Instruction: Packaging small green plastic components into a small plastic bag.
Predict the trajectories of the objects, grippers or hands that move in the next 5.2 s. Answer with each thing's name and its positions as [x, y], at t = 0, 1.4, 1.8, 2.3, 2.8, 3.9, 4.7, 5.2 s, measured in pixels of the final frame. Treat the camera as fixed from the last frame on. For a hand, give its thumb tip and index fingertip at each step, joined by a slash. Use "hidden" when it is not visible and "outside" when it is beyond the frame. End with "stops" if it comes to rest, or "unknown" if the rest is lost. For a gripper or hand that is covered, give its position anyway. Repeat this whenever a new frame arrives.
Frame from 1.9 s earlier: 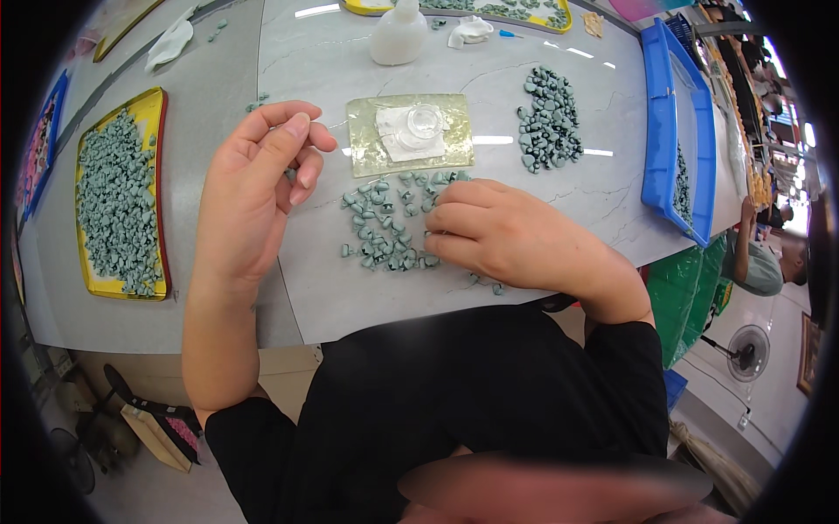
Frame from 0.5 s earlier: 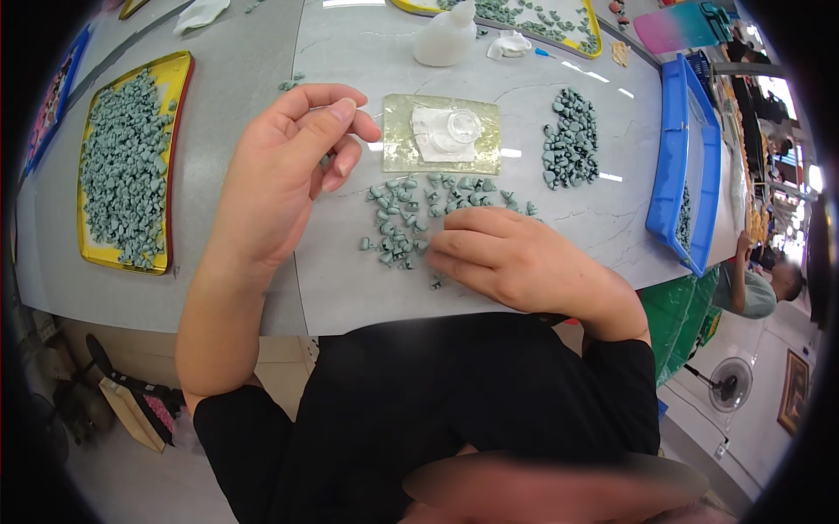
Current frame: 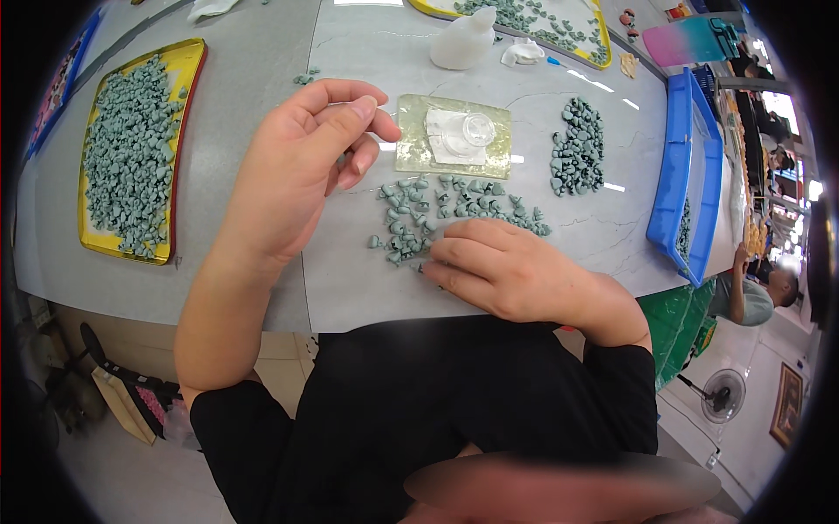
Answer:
pile of green plastic components: [433, 216] [430, 232] [426, 234] [418, 238] [409, 240] [576, 300] [589, 285] [569, 249]
handful of small green caps: [343, 157] hidden hidden [317, 103] stops
left hand: [369, 99]/[386, 99] [359, 93]/[377, 95] [357, 101]/[373, 100] [341, 146]/[368, 148] [351, 192]/[350, 177] [493, 257]/[487, 237] [588, 193]/[564, 197] [514, 98]/[521, 106]
right hand: [464, 284]/[432, 265] [469, 208]/[458, 190] [456, 220]/[436, 193] [444, 228]/[408, 197] [445, 250]/[406, 221] [724, 196]/[729, 162] [599, 347]/[661, 278] [627, 266]/[643, 202]

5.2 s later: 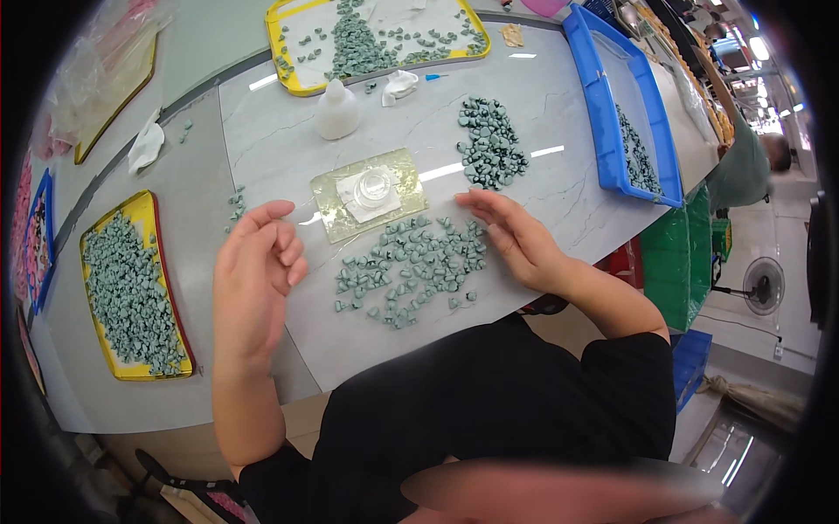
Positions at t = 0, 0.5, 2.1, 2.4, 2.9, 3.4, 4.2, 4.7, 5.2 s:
pile of green plastic components: [413, 266] [402, 255] [394, 278] [369, 293] [394, 287] stops
handful of small green caps: [237, 207] [237, 207] [237, 207] [237, 207] [237, 207] hidden hidden [159, 232] [200, 242]
left hand: [270, 217]/[291, 207] [265, 208]/[283, 203] [273, 229]/[285, 217] [134, 245]/[145, 232] [136, 256]/[135, 220] [317, 259]/[251, 208] [291, 244]/[268, 279] [76, 274]/[78, 301] [141, 258]/[134, 257]
right hand: [484, 252]/[474, 188] [471, 296]/[449, 197] [445, 325]/[389, 255] [393, 356]/[317, 306] [468, 437]/[404, 408] [656, 395]/[694, 292] [663, 307]/[689, 307] [681, 289]/[689, 280] [659, 186]/[659, 167]

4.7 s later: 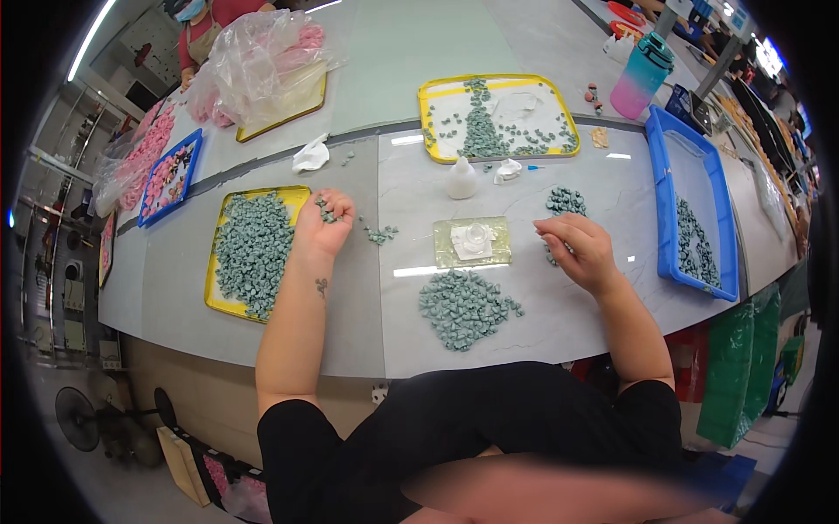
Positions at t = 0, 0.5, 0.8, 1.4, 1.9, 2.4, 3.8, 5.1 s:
handful of small green caps: [325, 212] [355, 225] [395, 241] [396, 257] [422, 272] [428, 261] hidden hidden
green and black plastic component: hidden hidden hidden hidden [467, 208] [442, 230] [431, 207] [418, 227]
left hand: [323, 187]/[321, 195] [362, 195]/[362, 192] [409, 202]/[421, 198] [405, 204]/[418, 202] [421, 219]/[436, 220] [431, 230]/[440, 233] [409, 221]/[414, 237] [408, 221]/[399, 241]
right hand: [549, 235]/[541, 224] [565, 207]/[559, 196] [547, 233]/[542, 226] [533, 220]/[529, 214] [470, 216]/[461, 203] [452, 234]/[446, 219] [446, 218]/[436, 206] [427, 234]/[418, 221]

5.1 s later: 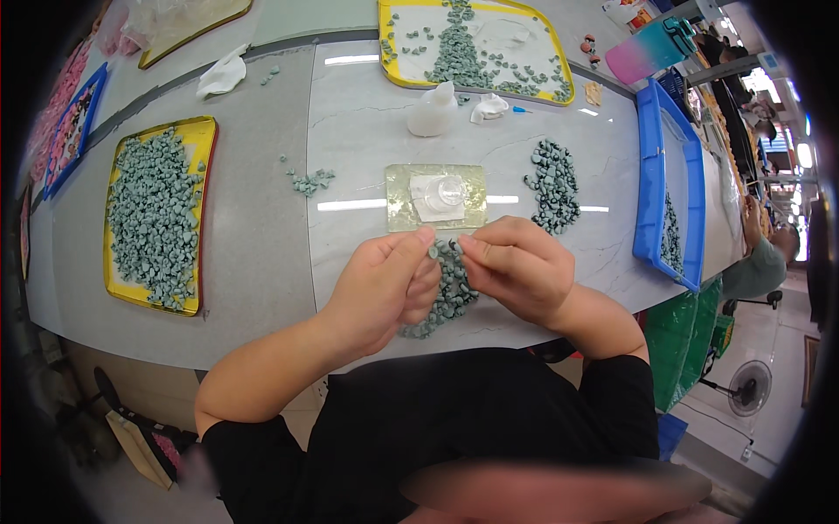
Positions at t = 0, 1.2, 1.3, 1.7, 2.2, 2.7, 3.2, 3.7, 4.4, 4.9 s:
handful of small green caps: hidden hidden hidden hidden [395, 261] [435, 260] hidden hidden hidden hidden
green and black plastic component: [454, 245] [420, 267] [421, 267] hidden hidden hidden hidden hidden hidden hidden
green and black plastic component: hidden hidden hidden hidden [526, 179] [498, 233] [487, 254] [501, 209] [478, 191] [483, 192]
small green cap: [433, 252] [416, 269] [417, 269] hidden hidden hidden hidden hidden hidden hidden
left hand: [428, 227]/[409, 273] [401, 256]/[408, 296] [405, 257]/[408, 293] [437, 259]/[427, 300] [421, 221]/[440, 224] [474, 245]/[485, 249] [472, 251]/[483, 264] [462, 237]/[471, 236] [430, 219]/[447, 225] [423, 226]/[450, 219]
right hand: [467, 257]/[464, 239] [428, 282]/[425, 267] [427, 283]/[421, 270] [512, 214]/[506, 197] [534, 191]/[528, 178] [501, 241]/[495, 222] [497, 263]/[491, 247] [514, 219]/[518, 209] [498, 214]/[490, 192] [496, 204]/[497, 192]

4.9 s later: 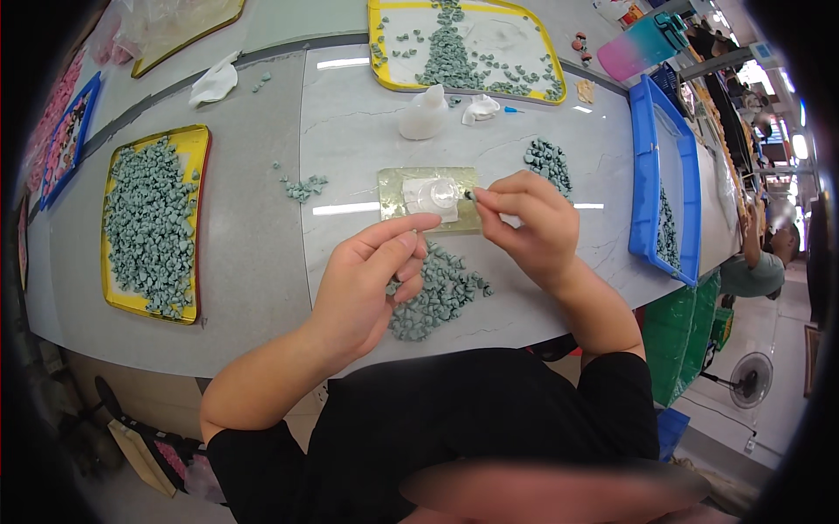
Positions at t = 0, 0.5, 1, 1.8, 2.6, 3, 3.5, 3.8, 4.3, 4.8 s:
green and black plastic component: [468, 195] [488, 195] [486, 197] [574, 217] [586, 216] [538, 208] [480, 255] [458, 271] [424, 284] [470, 265]
small green cap: hidden hidden hidden hidden [532, 239] [492, 253] [453, 263] [452, 273] [422, 284] [467, 266]
left hand: [408, 231]/[435, 223] [421, 230]/[433, 231] [398, 221]/[410, 243] [465, 331]/[489, 313] [534, 216]/[535, 243] [485, 210]/[489, 251] [450, 219]/[440, 280] [444, 230]/[438, 286] [405, 237]/[410, 305] [458, 278]/[471, 304]
right hand: [482, 207]/[482, 194] [498, 198]/[497, 203] [495, 202]/[492, 205] [582, 224]/[576, 219] [594, 223]/[586, 219] [548, 213]/[543, 213] [484, 263]/[490, 251] [470, 286]/[471, 272] [428, 292]/[432, 290] [476, 272]/[479, 259]

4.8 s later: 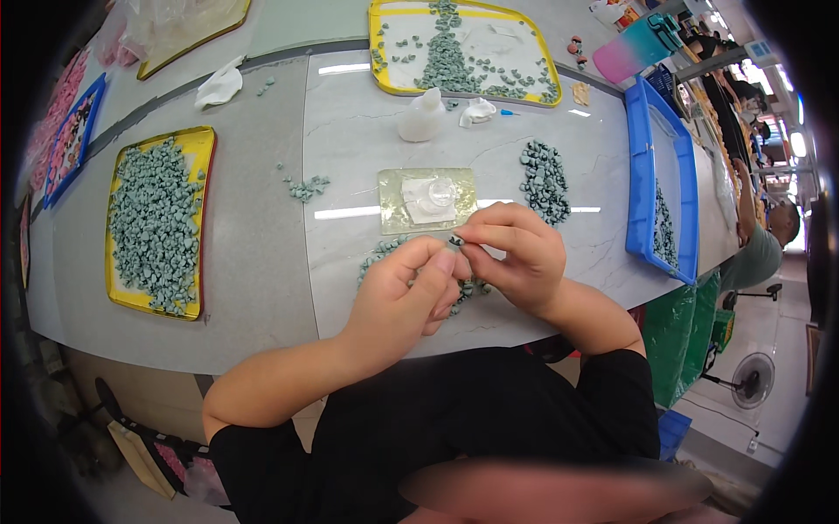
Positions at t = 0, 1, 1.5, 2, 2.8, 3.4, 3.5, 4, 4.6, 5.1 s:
green and black plastic component: [456, 241] [486, 260] [489, 253] hidden hidden hidden hidden hidden hidden hidden
green and black plastic component: hidden hidden hidden hidden [523, 216] [472, 227] [465, 225] [463, 197] [451, 192] [432, 190]
small green cap: [454, 242] [484, 262] [488, 255] hidden hidden hidden hidden hidden hidden hidden
left hand: [444, 250]/[457, 276] [479, 269]/[483, 289] [484, 254]/[487, 281] [437, 214]/[453, 223] [440, 213]/[459, 208] [459, 221]/[471, 228] [454, 222]/[464, 220] [413, 204]/[429, 201] [407, 205]/[418, 202] [402, 215]/[412, 237]
right hand: [463, 250]/[464, 234] [495, 262]/[488, 246] [499, 258]/[494, 245] [501, 256]/[490, 241] [531, 223]/[518, 213] [488, 233]/[482, 218] [480, 236]/[476, 220] [477, 206]/[472, 195] [469, 207]/[462, 191] [456, 208]/[441, 190]

